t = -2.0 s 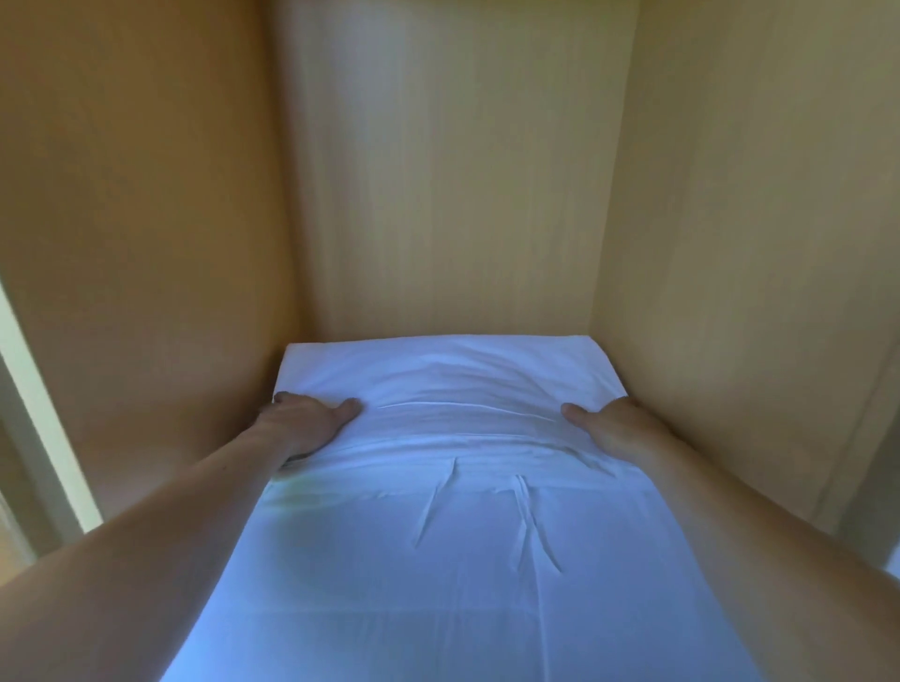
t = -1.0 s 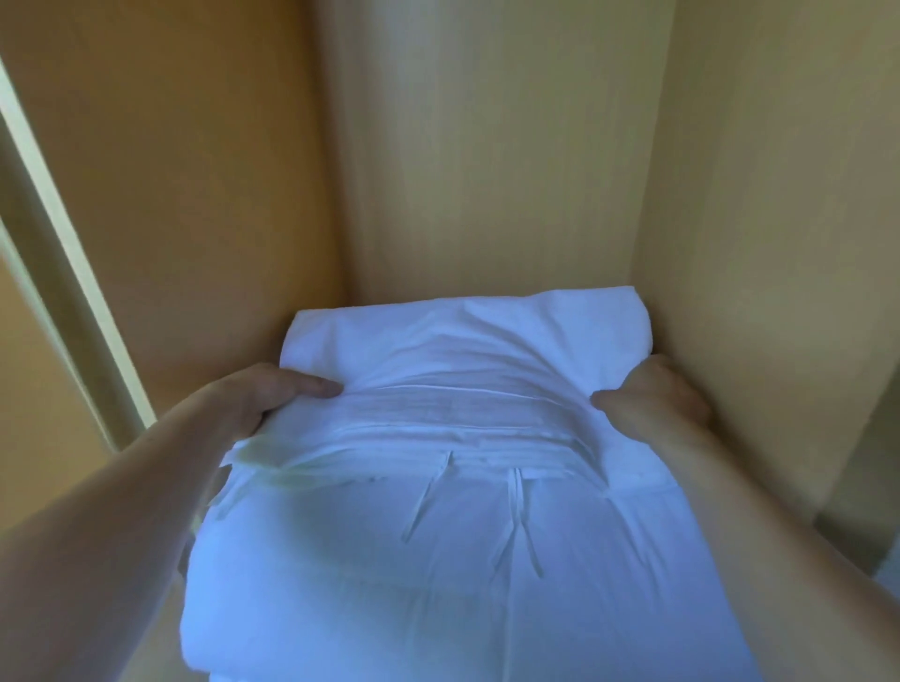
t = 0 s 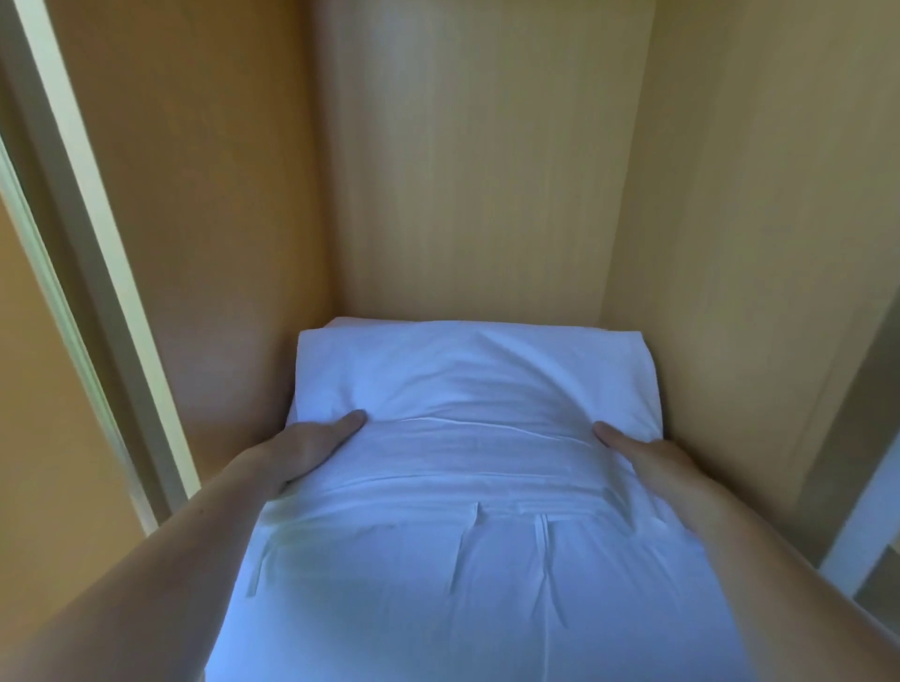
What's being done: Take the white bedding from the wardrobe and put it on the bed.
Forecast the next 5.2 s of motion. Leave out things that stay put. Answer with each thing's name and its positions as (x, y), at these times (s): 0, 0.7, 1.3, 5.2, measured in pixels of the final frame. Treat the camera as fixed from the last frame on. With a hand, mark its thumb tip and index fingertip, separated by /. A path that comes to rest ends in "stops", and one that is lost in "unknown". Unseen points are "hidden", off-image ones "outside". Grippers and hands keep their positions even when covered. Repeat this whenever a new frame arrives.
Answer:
white sheet with ties: (471, 422) (471, 456) (473, 467) hidden
thick folded white duvet: (471, 605) (476, 639) (470, 646) hidden
left hand: (366, 407)/(330, 437) (364, 457)/(345, 484) (362, 469)/(349, 494) unknown
right hand: (594, 424)/(619, 450) (588, 476)/(597, 498) (591, 484)/(593, 506) unknown

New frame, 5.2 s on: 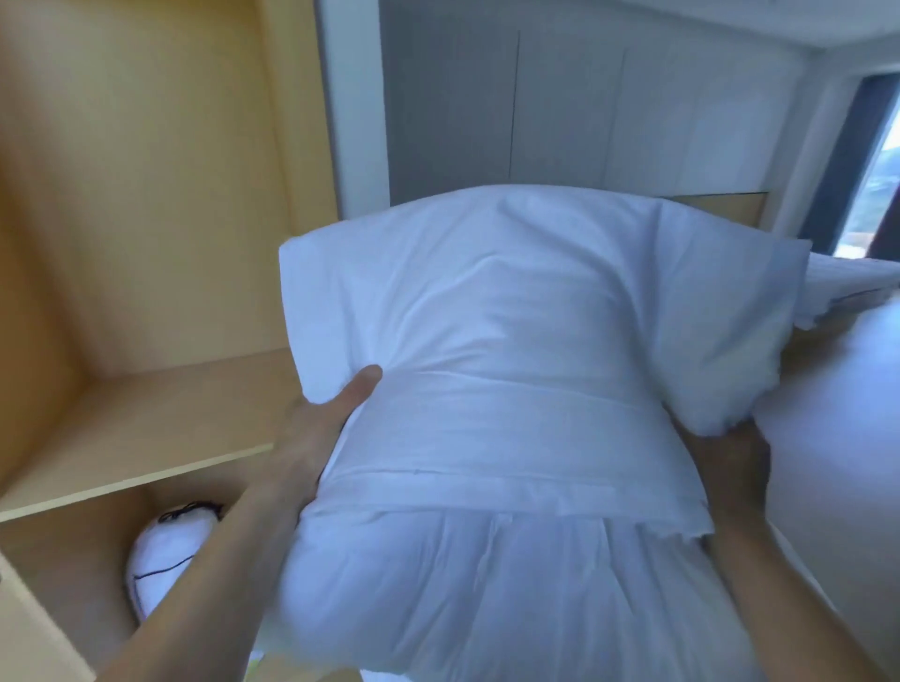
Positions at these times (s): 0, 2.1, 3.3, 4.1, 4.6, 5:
white sheet with ties: (513, 359) (728, 223) (678, 208) (657, 276) (658, 269) (661, 264)
thick folded white duvet: (506, 598) (722, 254) (696, 226) (664, 278) stops
left hand: (380, 364)/(363, 382) (686, 219)/(668, 232) (661, 209)/(649, 215) (644, 272)/(626, 280) (640, 269)/(634, 271) (646, 264)/(642, 270)
right hand: (645, 405)/(681, 393) (767, 226)/(778, 234) (704, 211)/(701, 217) (675, 275)/(680, 278) (679, 271)/(684, 272) (681, 263)/(684, 262)

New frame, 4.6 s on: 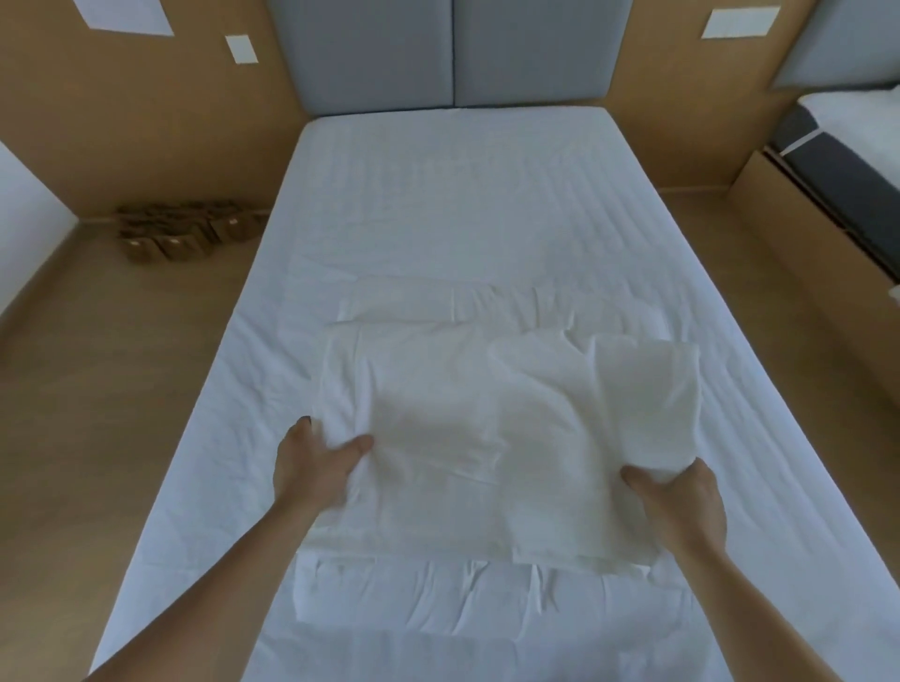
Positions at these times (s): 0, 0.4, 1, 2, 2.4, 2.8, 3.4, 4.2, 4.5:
white sheet with ties: (499, 443) (481, 454) (444, 426) outside outside outside outside outside (876, 36)
left hand: (372, 436)/(329, 442) (356, 458)/(356, 459) (280, 425)/(278, 403) (886, 444)/(868, 402) outside outside outside outside/(891, 60) (823, 37)/(805, 43)
right hand: (626, 471)/(669, 470) (624, 473)/(658, 469) (610, 409)/(644, 392) outside outside outside outside outside (891, 11)/(889, 5)

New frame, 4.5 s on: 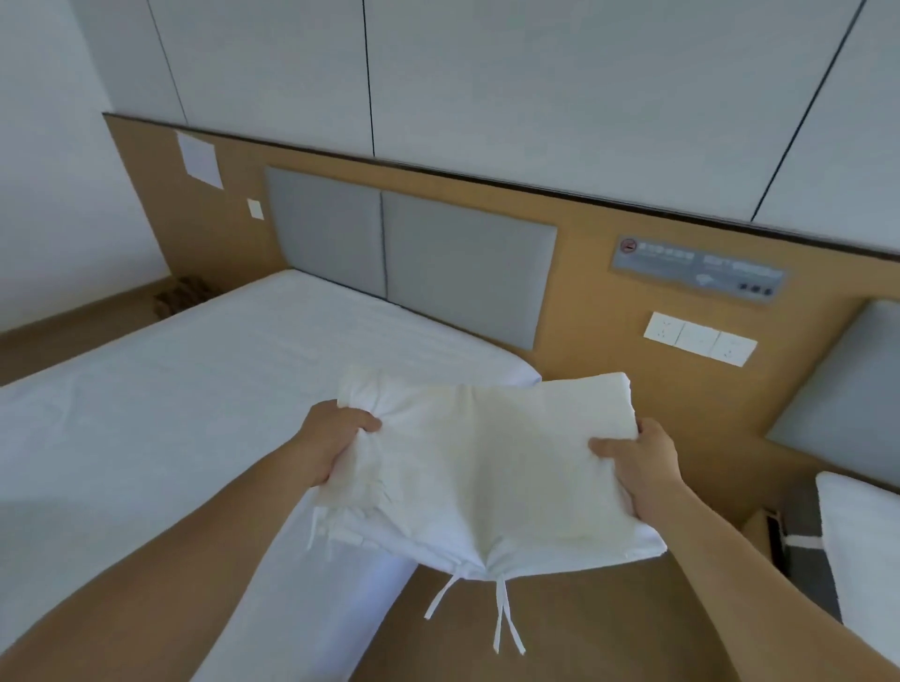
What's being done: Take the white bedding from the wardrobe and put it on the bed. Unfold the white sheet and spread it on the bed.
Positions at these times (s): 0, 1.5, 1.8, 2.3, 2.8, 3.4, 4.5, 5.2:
white sheet with ties: (485, 471) (427, 370) (426, 369) (411, 323) (397, 351) (397, 351) (392, 355) (391, 358)
left hand: (380, 429)/(377, 422) (403, 418)/(385, 434) (401, 414)/(397, 426) (315, 341)/(320, 336) (376, 405)/(364, 427) (382, 415)/(364, 428) (418, 358)/(414, 356) (394, 362)/(396, 365)
right hand: (589, 441)/(612, 429) (458, 350)/(462, 346) (461, 354)/(466, 356) (404, 289)/(402, 294) (433, 349)/(442, 342) (423, 361)/(418, 357) (374, 360)/(373, 359) (366, 330)/(362, 331)

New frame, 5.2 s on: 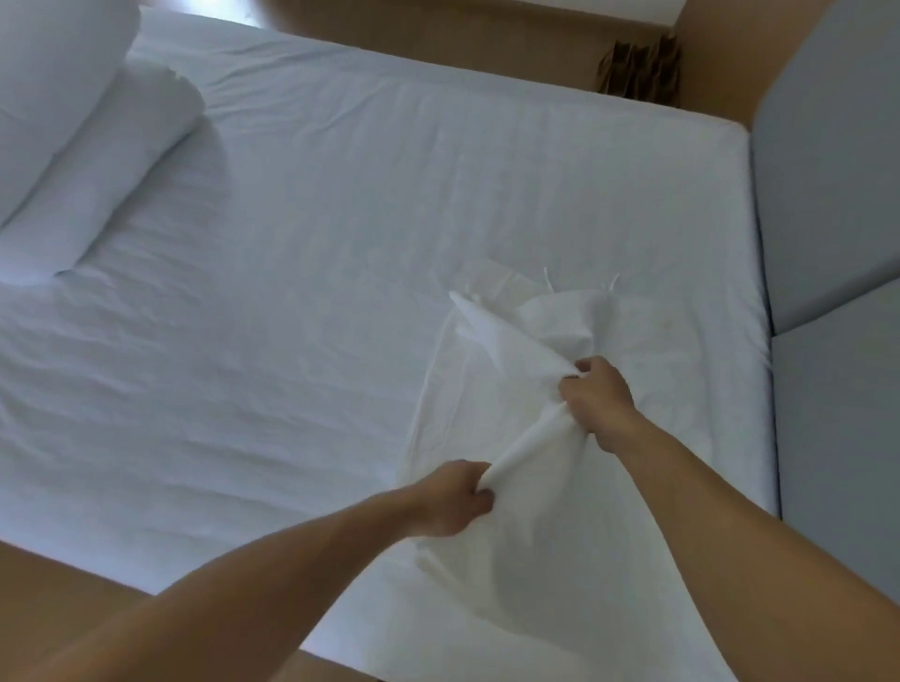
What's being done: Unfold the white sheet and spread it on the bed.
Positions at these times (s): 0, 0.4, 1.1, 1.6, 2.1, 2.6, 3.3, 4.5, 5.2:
white sheet with ties: (555, 450) (573, 383) (612, 272) (621, 77) outside (668, 241) (601, 396) outside (648, 262)
left hand: (487, 494)/(493, 494) (520, 187)/(541, 196) outside unknown
right hand: (565, 380)/(574, 366) (734, 242)/(733, 217) (703, 319)/(722, 328) outside unknown

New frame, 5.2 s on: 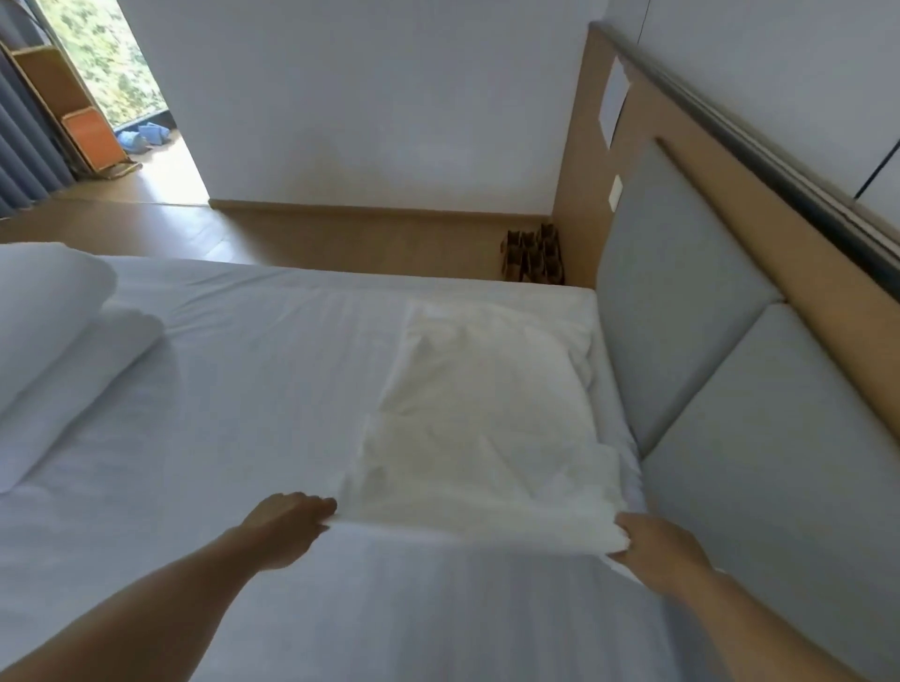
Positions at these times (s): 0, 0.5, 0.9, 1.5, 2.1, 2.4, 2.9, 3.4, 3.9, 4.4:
white sheet with ties: (485, 429) (476, 524) (474, 500) (479, 480) (462, 562) (453, 680) outside (470, 670) outside outside
left hand: (329, 513)/(329, 514) (310, 661)/(326, 651) (388, 490)/(392, 455) (410, 465)/(412, 435) outside outside outside outside outside outside
right hand: (602, 545)/(613, 545) outside (519, 501)/(529, 468) (510, 493)/(531, 473) outside outside outside outside outside outside

